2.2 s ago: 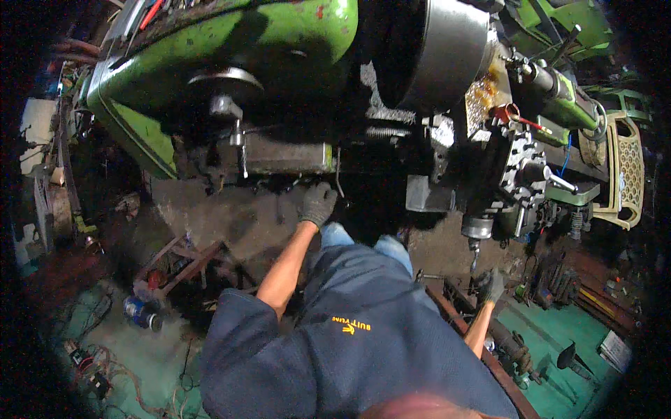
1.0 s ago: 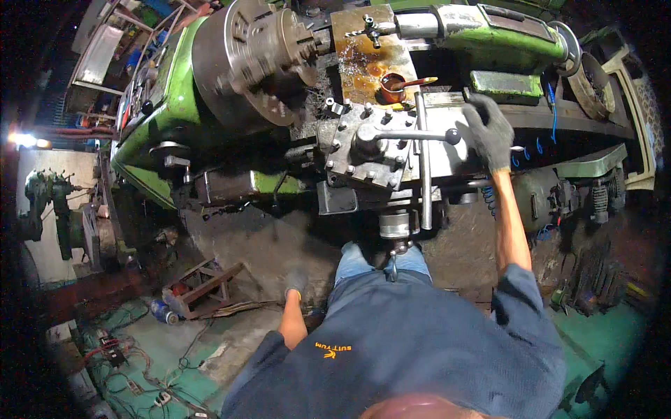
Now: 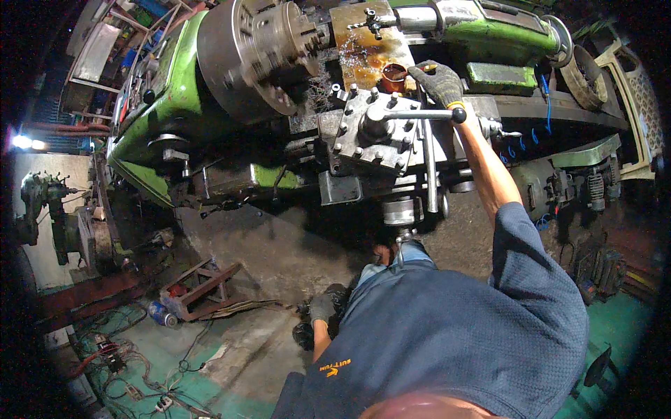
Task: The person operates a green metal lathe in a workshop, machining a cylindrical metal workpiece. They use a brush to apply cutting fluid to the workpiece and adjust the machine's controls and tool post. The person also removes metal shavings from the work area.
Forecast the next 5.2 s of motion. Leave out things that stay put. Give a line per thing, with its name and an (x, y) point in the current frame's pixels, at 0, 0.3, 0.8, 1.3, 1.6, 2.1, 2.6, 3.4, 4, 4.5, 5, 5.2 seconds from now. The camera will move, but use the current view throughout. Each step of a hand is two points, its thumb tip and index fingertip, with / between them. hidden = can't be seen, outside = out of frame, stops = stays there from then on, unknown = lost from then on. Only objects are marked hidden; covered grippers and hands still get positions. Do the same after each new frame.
red-handled brush: (415, 71) (412, 72) (411, 72) (408, 71) (401, 74) (413, 52) (368, 17) (351, 27) (338, 30) (410, 49) (411, 61) (411, 61)
left hand: (333, 298)/(330, 299) (332, 295)/(329, 295) (335, 303)/(333, 302) (339, 294)/(337, 292) (339, 299)/(336, 293) (336, 299)/(334, 295) (336, 305)/(334, 299) (329, 296)/(327, 293) (344, 304)/(342, 302) (325, 282)/(321, 273) (291, 222)/(284, 216) (313, 188)/(298, 180)
right hand: (409, 70)/(417, 71) (406, 71)/(414, 73) (405, 71)/(414, 73) (402, 71)/(407, 62) (398, 81)/(398, 69) (413, 51)/(414, 49) (369, 10)/(369, 22) (354, 26)/(359, 24) (338, 30)/(340, 27) (410, 42)/(417, 44) (495, 59)/(498, 53) (536, 82)/(539, 74)

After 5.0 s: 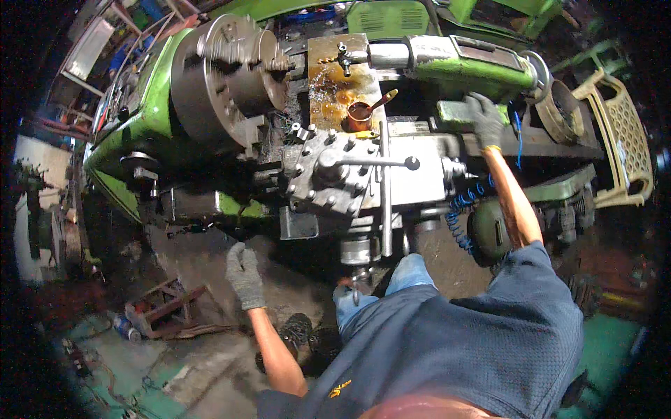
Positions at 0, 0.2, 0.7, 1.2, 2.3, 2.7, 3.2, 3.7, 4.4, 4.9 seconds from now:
left hand: (249, 254)/(244, 247) (269, 226)/(255, 216) (337, 174)/(310, 159) (343, 187)/(319, 172) (341, 176)/(322, 163) (344, 192)/(326, 176) (324, 178)/(308, 153) (334, 189)/(304, 160) (346, 347)/(343, 347) (333, 342)/(332, 339)
right hand: (469, 99)/(474, 92) (513, 121)/(516, 113) (504, 108)/(504, 103) (507, 115)/(507, 113) (507, 122)/(507, 123) (505, 118)/(505, 121) (496, 108)/(499, 110) (418, 146)/(420, 135) (418, 157)/(420, 151) (412, 162)/(413, 155)

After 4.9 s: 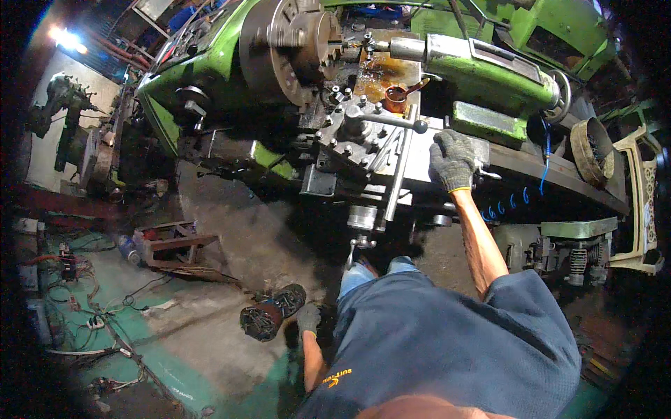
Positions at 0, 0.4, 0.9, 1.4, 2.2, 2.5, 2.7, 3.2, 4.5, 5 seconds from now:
left hand: (318, 311)/(317, 308) (302, 294)/(302, 292) (270, 217)/(269, 218) (272, 169)/(276, 173) (278, 160)/(275, 164) stops
right hand: (438, 145)/(441, 140) (441, 146)/(448, 136) (450, 149)/(456, 135) (449, 149)/(452, 135) (452, 150)/(458, 138) stops

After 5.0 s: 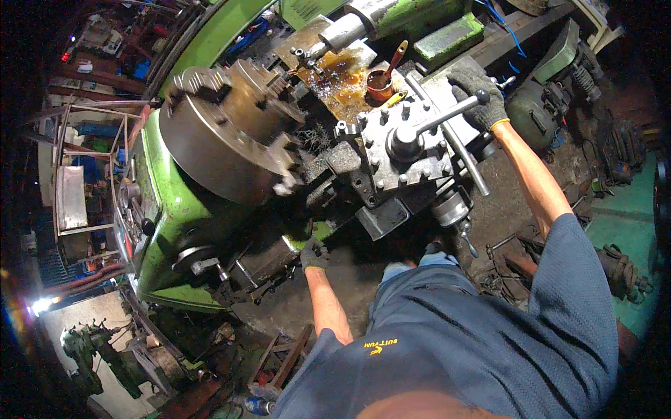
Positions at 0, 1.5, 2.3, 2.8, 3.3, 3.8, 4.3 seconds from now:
bent metal control lever with black knob: (311, 230) (311, 230) (312, 230) (322, 238) (330, 239) (333, 247) (333, 247)
left hand: (313, 237)/(314, 242) (311, 235)/(313, 242) (313, 237)/(314, 242) (341, 251)/(341, 252) (350, 259)/(344, 259) (276, 253)/(270, 249) (168, 192)/(166, 186)

